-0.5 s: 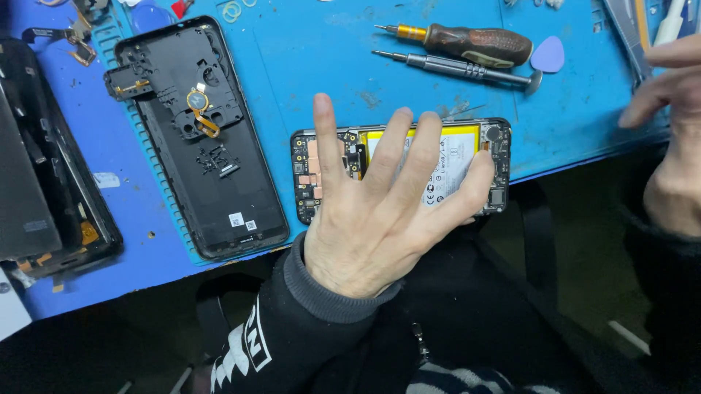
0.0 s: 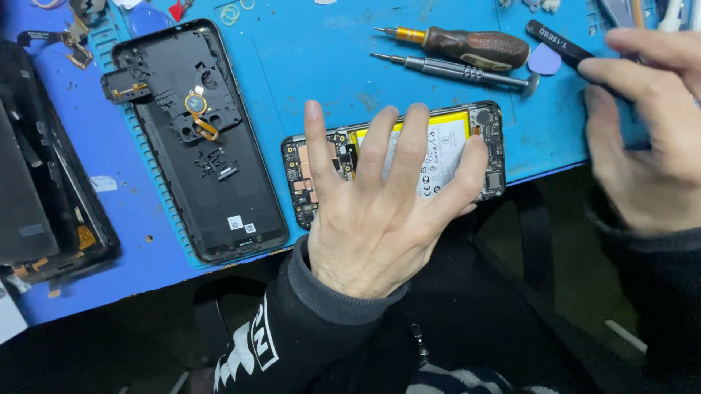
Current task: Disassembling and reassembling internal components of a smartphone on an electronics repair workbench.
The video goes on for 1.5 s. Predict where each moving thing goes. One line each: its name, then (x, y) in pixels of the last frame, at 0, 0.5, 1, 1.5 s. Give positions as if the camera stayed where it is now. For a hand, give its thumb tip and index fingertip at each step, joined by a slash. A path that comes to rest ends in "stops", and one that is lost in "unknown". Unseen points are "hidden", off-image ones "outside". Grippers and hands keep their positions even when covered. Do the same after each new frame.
black tweezers: (586, 63) (597, 74) stops
left hand: (468, 190)/(479, 142) (487, 197)/(478, 135) (490, 188)/(472, 142) (488, 191)/(468, 143)
right hand: (603, 98)/(600, 71) (522, 219)/(518, 153) (524, 211)/(519, 142) (539, 217)/(521, 142)

